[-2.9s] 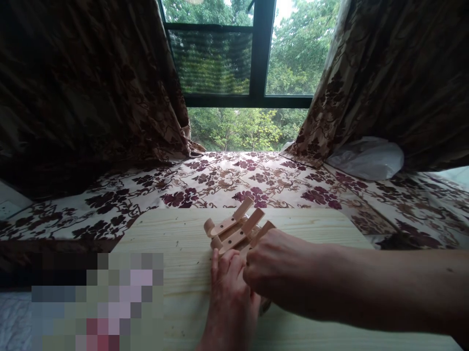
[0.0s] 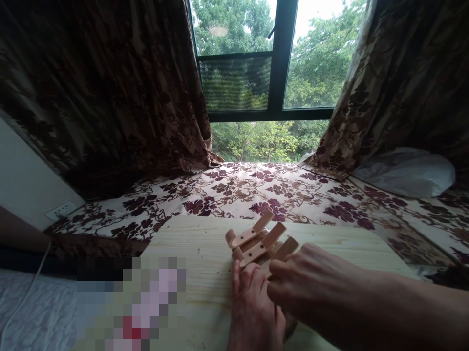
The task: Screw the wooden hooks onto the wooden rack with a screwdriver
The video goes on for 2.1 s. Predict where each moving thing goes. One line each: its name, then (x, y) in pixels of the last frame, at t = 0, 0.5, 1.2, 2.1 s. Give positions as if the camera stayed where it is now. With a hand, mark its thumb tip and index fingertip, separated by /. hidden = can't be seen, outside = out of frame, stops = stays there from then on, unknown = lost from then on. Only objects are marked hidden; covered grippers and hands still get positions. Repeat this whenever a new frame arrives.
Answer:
left hand: (272, 295)/(280, 282) (269, 292)/(275, 288) (267, 286)/(271, 288) (269, 296)/(277, 291)
right hand: (287, 307)/(292, 313) (279, 293)/(288, 301) (265, 288)/(280, 298) (291, 282)/(301, 293)

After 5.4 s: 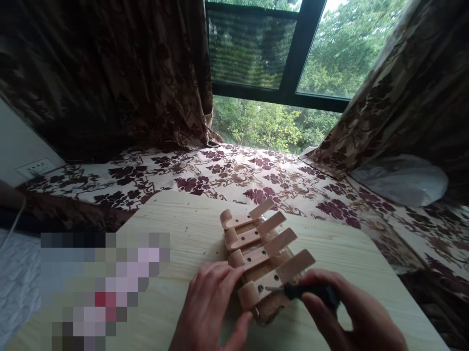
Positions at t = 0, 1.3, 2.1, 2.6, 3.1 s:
wooden rack with hooks: (262, 261) (253, 249) (257, 271) (265, 270) (264, 281)
black-handled screwdriver: (302, 291) (252, 268) (258, 267) (256, 259) (246, 250)
left hand: (237, 304)/(242, 271) (241, 292)/(240, 260) (223, 304)/(223, 285) (224, 274)/(221, 265) (240, 306)/(242, 277)
right hand: (307, 295)/(305, 287) (256, 273)/(263, 279) (259, 272)/(266, 282) (254, 265)/(261, 272) (248, 255)/(250, 253)

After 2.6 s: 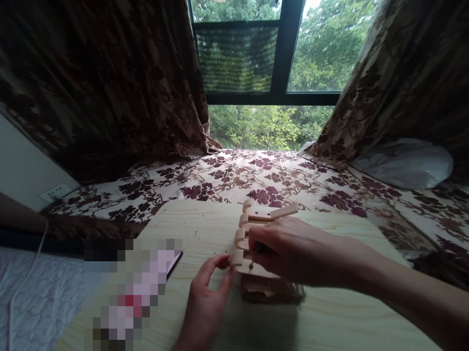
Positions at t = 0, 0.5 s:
wooden rack with hooks: (267, 257) (268, 269)
black-handled screwdriver: (258, 249) (250, 242)
left hand: (233, 267)/(230, 260) (250, 294)/(249, 268)
right hand: (256, 254)/(264, 259) (251, 246)/(253, 245)

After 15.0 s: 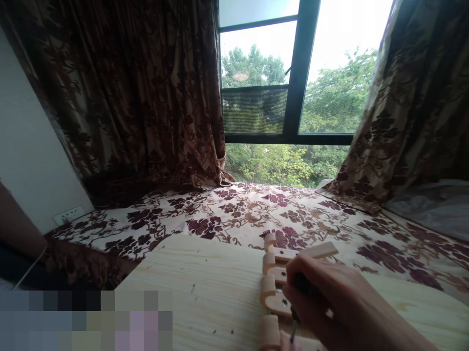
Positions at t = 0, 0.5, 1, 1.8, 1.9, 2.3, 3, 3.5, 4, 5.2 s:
black-handled screwdriver: (298, 297) (299, 295) (297, 263) (301, 264) (302, 265) (299, 264) (303, 271) (300, 265) (295, 269) (302, 272)
right hand: (290, 285)/(300, 304) (291, 278)/(302, 298) (288, 250)/(296, 258) (291, 246)/(304, 256) (292, 246)/(301, 253) (291, 248)/(300, 253) (298, 256)/(297, 259) (290, 243)/(299, 252) (282, 251)/(293, 262) (293, 255)/(300, 269)

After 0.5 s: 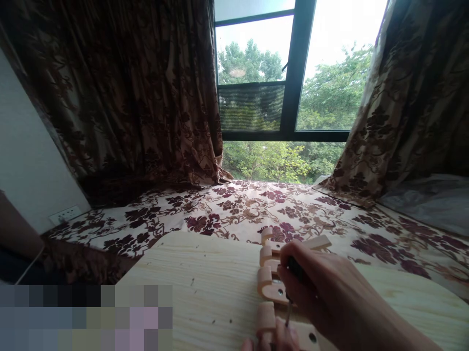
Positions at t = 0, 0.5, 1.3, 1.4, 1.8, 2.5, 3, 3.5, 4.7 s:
black-handled screwdriver: (292, 283) (291, 254) (296, 255) (296, 256) (293, 255) (297, 262) (294, 256) (289, 259) (296, 262)
right hand: (285, 268)/(295, 285) (283, 243)/(290, 250) (285, 238)/(298, 247) (287, 238)/(295, 245) (286, 241)/(294, 244) (292, 247)/(291, 250) (285, 235)/(294, 244) (277, 243)/(288, 254) (287, 246)/(294, 259)

